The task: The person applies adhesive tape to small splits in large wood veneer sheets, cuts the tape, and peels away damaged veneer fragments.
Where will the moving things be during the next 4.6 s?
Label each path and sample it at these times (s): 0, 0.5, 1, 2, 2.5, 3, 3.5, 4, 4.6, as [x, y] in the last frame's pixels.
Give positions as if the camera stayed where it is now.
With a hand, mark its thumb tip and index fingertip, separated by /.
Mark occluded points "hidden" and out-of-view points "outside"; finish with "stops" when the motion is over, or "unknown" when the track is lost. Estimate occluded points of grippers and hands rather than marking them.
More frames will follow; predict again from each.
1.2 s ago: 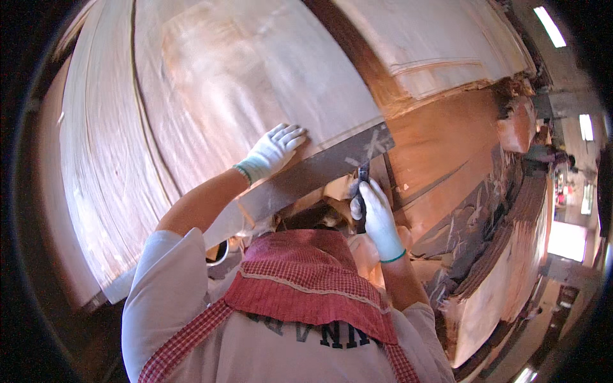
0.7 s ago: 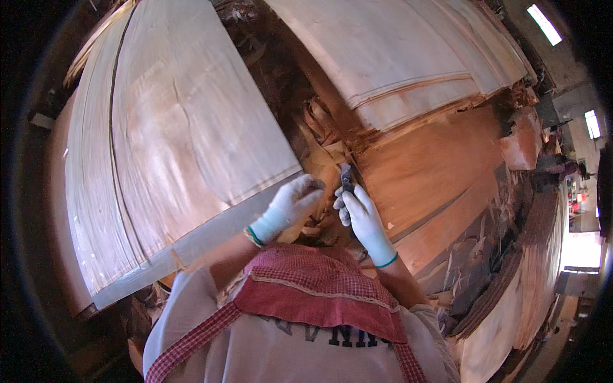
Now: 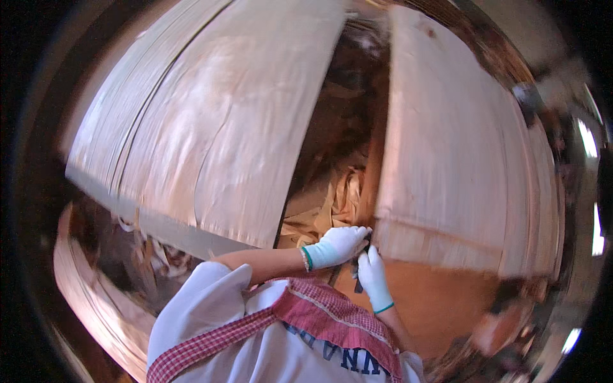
black utility knife: [362, 263] [327, 155] [317, 92] [289, 62] [300, 62] [310, 59] [340, 41] [311, 49] [308, 59]
small gray sharpening stone: hidden hidden hidden [265, 69] [285, 65] [301, 60] [291, 64] [290, 46] hidden
left hand: [366, 243]/[364, 234] [326, 149]/[320, 155] [296, 82]/[301, 87] [266, 70]/[267, 71] [286, 63]/[291, 69] [297, 55]/[304, 59] [290, 61]/[287, 63] [282, 41]/[281, 45] [293, 50]/[293, 51]
right hand: [362, 252]/[361, 254] [329, 166]/[331, 162] [319, 94]/[317, 102] [275, 58]/[284, 69] [291, 61]/[304, 65] [305, 57]/[318, 63] [342, 41]/[345, 45] [303, 46]/[306, 55] [302, 54]/[303, 64]

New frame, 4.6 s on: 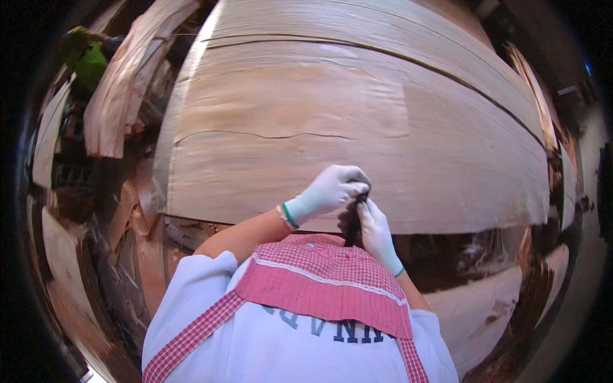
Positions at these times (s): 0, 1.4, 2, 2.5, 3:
black utility knife: [357, 211] [357, 208] [346, 106] [207, 87] [262, 79]
narrow tan veneer piece: [290, 102] [290, 102] [280, 105] [265, 95] [270, 107]
left hand: [364, 188]/[367, 188] [354, 180]/[353, 180] [219, 96]/[215, 96] [205, 98]/[194, 89] [212, 94]/[200, 83]
right hand: [361, 202]/[351, 205] [354, 195]/[366, 198] [341, 107]/[347, 108] [207, 86]/[212, 84] [259, 79]/[263, 77]

